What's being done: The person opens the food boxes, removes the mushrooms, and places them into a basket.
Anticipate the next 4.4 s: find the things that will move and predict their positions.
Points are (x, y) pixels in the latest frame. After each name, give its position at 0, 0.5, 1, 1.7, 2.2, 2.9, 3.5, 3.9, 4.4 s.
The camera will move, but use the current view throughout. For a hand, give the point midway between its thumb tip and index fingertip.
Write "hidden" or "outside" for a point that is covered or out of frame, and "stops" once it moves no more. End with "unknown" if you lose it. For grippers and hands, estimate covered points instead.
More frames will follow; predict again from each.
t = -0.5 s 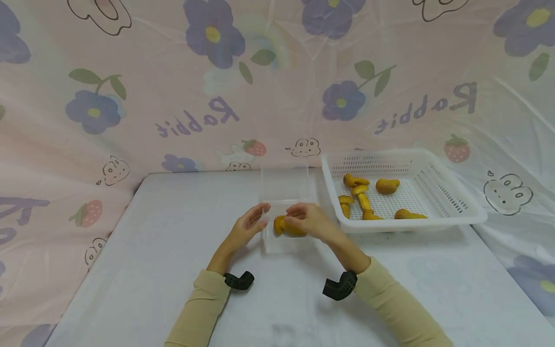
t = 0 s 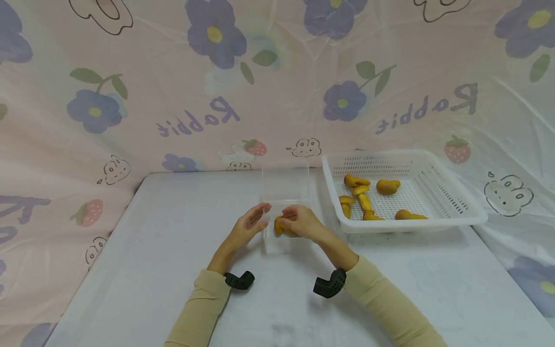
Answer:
yellow-brown mushroom: (287, 227) (287, 226) (287, 227) (284, 230) (284, 230) (282, 229) (284, 214) (291, 206) (301, 197)
right hand: (283, 218) (285, 216) (285, 223) (284, 229) (285, 229) (282, 226) (285, 210) (294, 202) (305, 193)

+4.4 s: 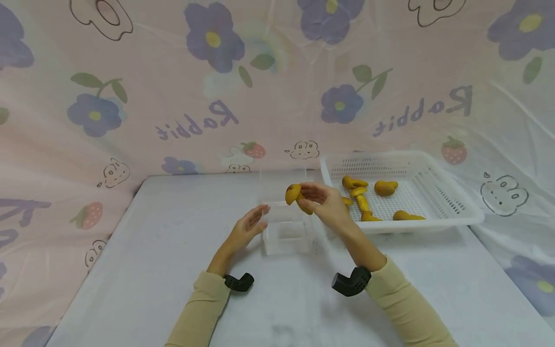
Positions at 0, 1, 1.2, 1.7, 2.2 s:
yellow-brown mushroom: (299, 198) (331, 184) (341, 182) (362, 181) (379, 185)
right hand: (303, 194) (336, 179) (346, 178) (368, 176) (385, 179)

